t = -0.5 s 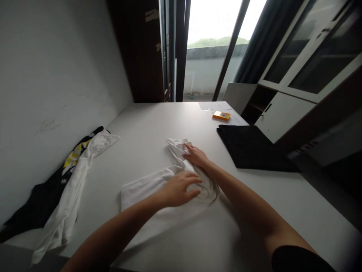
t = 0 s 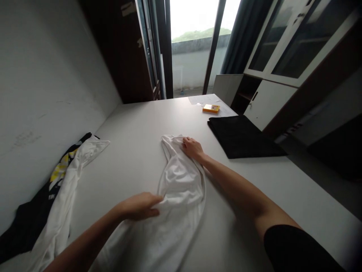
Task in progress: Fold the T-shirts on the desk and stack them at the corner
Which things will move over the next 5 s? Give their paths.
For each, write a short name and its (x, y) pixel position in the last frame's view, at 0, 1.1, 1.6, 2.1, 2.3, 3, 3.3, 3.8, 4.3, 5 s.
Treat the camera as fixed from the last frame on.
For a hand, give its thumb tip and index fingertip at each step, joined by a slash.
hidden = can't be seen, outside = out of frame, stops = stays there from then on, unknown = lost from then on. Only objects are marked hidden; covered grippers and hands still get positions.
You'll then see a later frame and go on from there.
white T-shirt: (173, 204) (169, 193) (170, 194) (170, 193) (170, 194) (160, 182) (157, 178) (153, 177) (152, 151) (153, 152)
left hand: (157, 213)/(160, 211) (166, 145)/(165, 146) (176, 148)/(177, 146) (175, 147)/(171, 149) (178, 147)/(173, 147) unknown
right hand: (183, 144)/(183, 144) (186, 135)/(187, 139) (184, 141)/(185, 137) (184, 140)/(181, 138) (182, 140)/(179, 138) unknown

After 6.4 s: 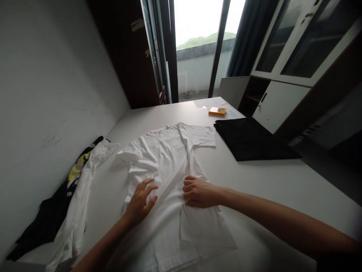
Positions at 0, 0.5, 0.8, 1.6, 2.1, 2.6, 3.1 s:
white T-shirt: (168, 174) (175, 175) (174, 174) (171, 165) (171, 162) (170, 163) (167, 162)
left hand: (155, 195)/(158, 189) (152, 155)/(152, 152) (151, 152)/(149, 148) (153, 136)/(150, 132) (162, 149)/(162, 143) (151, 177)/(153, 164) (210, 204)/(208, 199)
right hand: (187, 207)/(188, 203) (227, 190)/(245, 188) (216, 186)/(222, 189) (187, 132)/(187, 128) (189, 131)/(190, 127) (190, 131)/(191, 127) (204, 130)/(206, 127)

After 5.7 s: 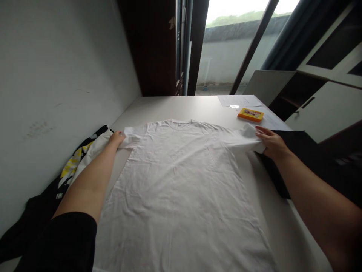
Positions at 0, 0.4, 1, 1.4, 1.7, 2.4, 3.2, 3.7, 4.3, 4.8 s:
white T-shirt: (179, 175) (178, 173) (177, 172) (177, 173) (176, 171) (175, 173) (174, 169) (174, 170) (178, 170) (177, 166)
left hand: (126, 132)/(122, 132) (125, 135)/(122, 134) (138, 141)/(138, 137) (155, 147)/(155, 140) (196, 196)/(204, 182) outside outside outside (171, 140)/(169, 132) (173, 130)/(170, 124)
right hand: (253, 134)/(253, 128) (242, 141)/(242, 138) (244, 139)/(243, 137) (249, 151)/(246, 143) (251, 152)/(249, 142) (244, 134)/(244, 131) (240, 136)/(236, 134) (260, 137)/(257, 134) (195, 138)/(195, 131) (192, 129)/(195, 123)

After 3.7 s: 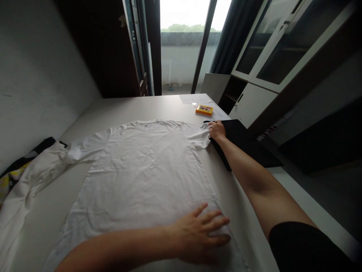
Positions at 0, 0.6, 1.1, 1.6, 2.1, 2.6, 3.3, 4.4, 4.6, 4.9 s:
left hand: (220, 262)/(229, 236) (138, 141)/(136, 134) (140, 131)/(137, 125) (110, 136)/(106, 131) (102, 141)/(98, 135) (111, 149)/(109, 142) (107, 173)/(103, 163) (120, 196)/(117, 179) (125, 211)/(123, 189) (95, 224)/(92, 203)
right hand: (211, 127)/(209, 125) (162, 135)/(161, 129) (159, 127)/(161, 121) (170, 126)/(171, 121) (176, 131)/(177, 126) (174, 133)/(175, 128) (184, 150)/(187, 141) (182, 171)/(181, 158) (174, 187)/(171, 169) (183, 197)/(177, 176)

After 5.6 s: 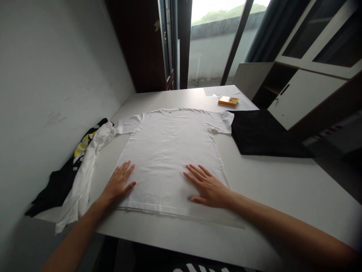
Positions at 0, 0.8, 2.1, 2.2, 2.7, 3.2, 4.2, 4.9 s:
white T-shirt: (172, 151) (172, 151) (171, 151) (171, 151) (164, 149) (156, 149) (153, 147) (153, 147)
left hand: (136, 181)/(135, 165) (165, 199)/(170, 177) (234, 213)/(230, 211) (229, 210)/(224, 209) (202, 203)/(201, 203) (182, 200)/(182, 199) (181, 206)/(177, 201) (181, 207)/(178, 203)
right hand: (192, 199)/(184, 173) (213, 147)/(214, 137) (223, 118)/(222, 114) (219, 115)/(218, 110) (202, 101)/(202, 100) (178, 102)/(178, 100) (164, 102)/(164, 98) (159, 110)/(157, 108)

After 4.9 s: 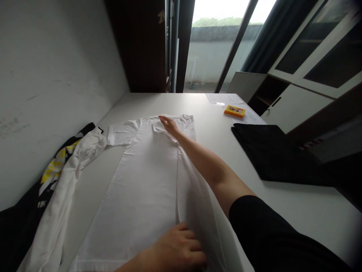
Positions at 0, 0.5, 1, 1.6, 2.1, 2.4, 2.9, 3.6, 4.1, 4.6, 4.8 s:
left hand: outside/(199, 265) (211, 258)/(214, 240) (209, 257)/(220, 242) (187, 218)/(190, 209) (195, 234)/(198, 223) (200, 240)/(205, 224) (200, 242)/(205, 223) (210, 259)/(224, 252) outside/(228, 262) outside/(234, 255) outside
right hand: (162, 119)/(159, 117) (181, 126)/(182, 122) (184, 122)/(188, 117) (164, 140)/(163, 138) (166, 135)/(163, 134) (160, 134)/(161, 130) (157, 130)/(156, 130) (182, 123)/(185, 119) (187, 140)/(187, 133) (188, 156)/(185, 146) (185, 159)/(180, 147)

